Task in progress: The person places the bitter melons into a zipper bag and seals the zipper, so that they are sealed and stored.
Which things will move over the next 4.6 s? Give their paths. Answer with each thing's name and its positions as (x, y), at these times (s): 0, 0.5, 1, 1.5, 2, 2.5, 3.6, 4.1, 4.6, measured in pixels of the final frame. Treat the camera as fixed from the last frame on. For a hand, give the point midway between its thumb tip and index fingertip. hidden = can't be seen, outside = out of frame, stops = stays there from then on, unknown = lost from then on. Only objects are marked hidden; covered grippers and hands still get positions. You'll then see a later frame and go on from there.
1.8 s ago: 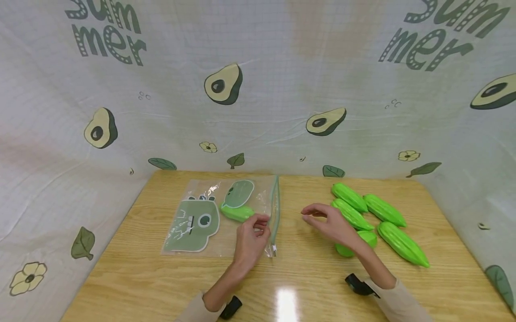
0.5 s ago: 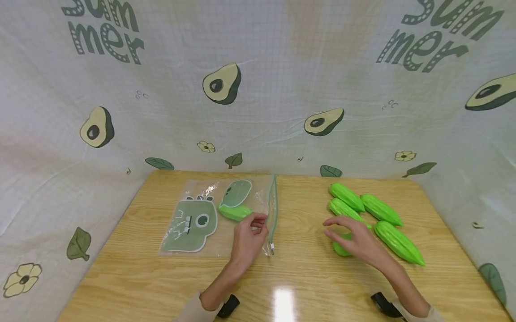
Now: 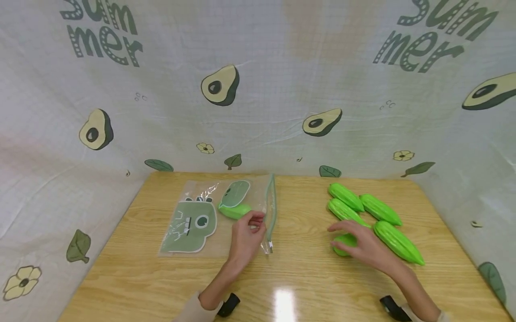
green bitter melon: (348, 243) (350, 245) (349, 246) (349, 246) (348, 249) (349, 250) (335, 234) (323, 222) (316, 216)
right hand: (334, 240) (340, 250) (340, 250) (339, 250) (337, 249) (336, 243) (331, 220) (330, 209) (329, 203)

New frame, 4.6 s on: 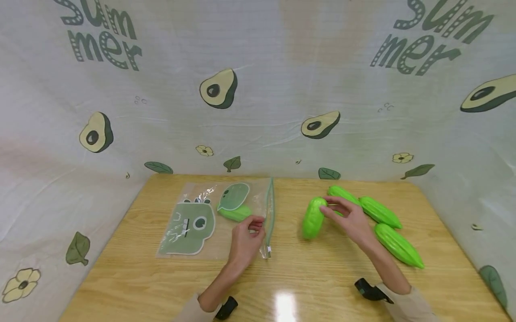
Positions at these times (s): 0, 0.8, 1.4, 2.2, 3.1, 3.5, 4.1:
green bitter melon: (314, 218) (303, 206) (291, 204) (282, 199) (272, 202) (268, 203) (263, 204)
right hand: (327, 205) (322, 198) (308, 196) (298, 194) (287, 195) (283, 196) (277, 197)

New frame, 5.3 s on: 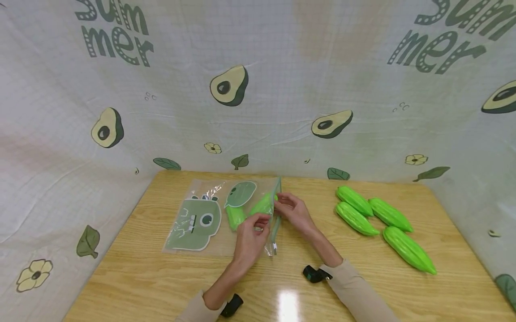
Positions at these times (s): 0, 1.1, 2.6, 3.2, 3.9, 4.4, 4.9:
green bitter melon: (262, 208) (252, 212) (241, 214) stops
green bitter melon: (235, 216) (229, 216) (224, 215) stops
right hand: (277, 201) (271, 204) (258, 205) (257, 206) (267, 203) (275, 203) (283, 203)

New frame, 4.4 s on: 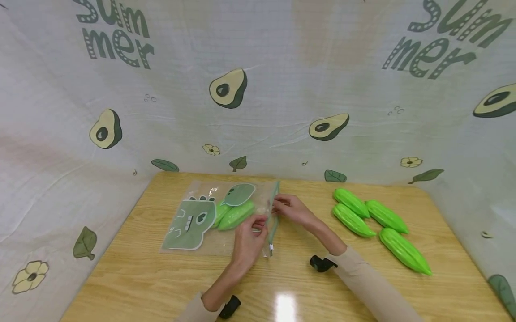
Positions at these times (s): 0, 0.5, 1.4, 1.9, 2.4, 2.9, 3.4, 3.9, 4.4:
right hand: (273, 204) (281, 204) (299, 208) (312, 207) (324, 206) (336, 207) (342, 211) stops

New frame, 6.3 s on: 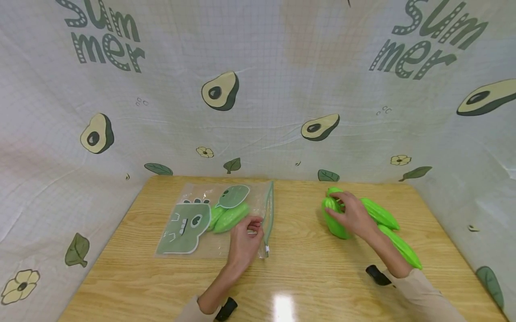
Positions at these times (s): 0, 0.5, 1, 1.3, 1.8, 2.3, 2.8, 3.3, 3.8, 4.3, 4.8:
green bitter melon: (335, 218) (331, 216) (328, 214) (326, 211) (320, 206) (313, 202) (307, 198) (300, 196) (293, 195) (286, 196) (279, 198)
right hand: (332, 204) (332, 202) (331, 199) (331, 197) (329, 194) (325, 193) (320, 190) (316, 189) (310, 188) (302, 189) (293, 192)

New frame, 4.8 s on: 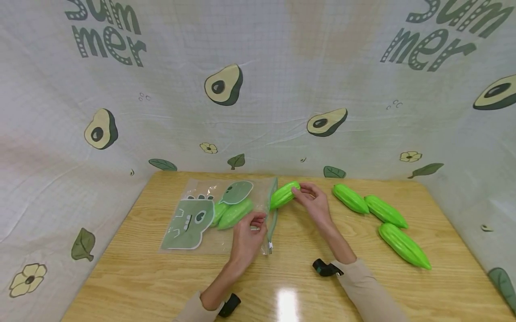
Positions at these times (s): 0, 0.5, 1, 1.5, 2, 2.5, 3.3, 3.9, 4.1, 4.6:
green bitter melon: (284, 196) (277, 199) (272, 200) (266, 201) (262, 203) (258, 205) (254, 207) (252, 208) (251, 209) (248, 210)
right hand: (298, 189) (291, 191) (285, 193) (280, 195) (277, 196) (274, 198) (271, 199) (268, 200) stops

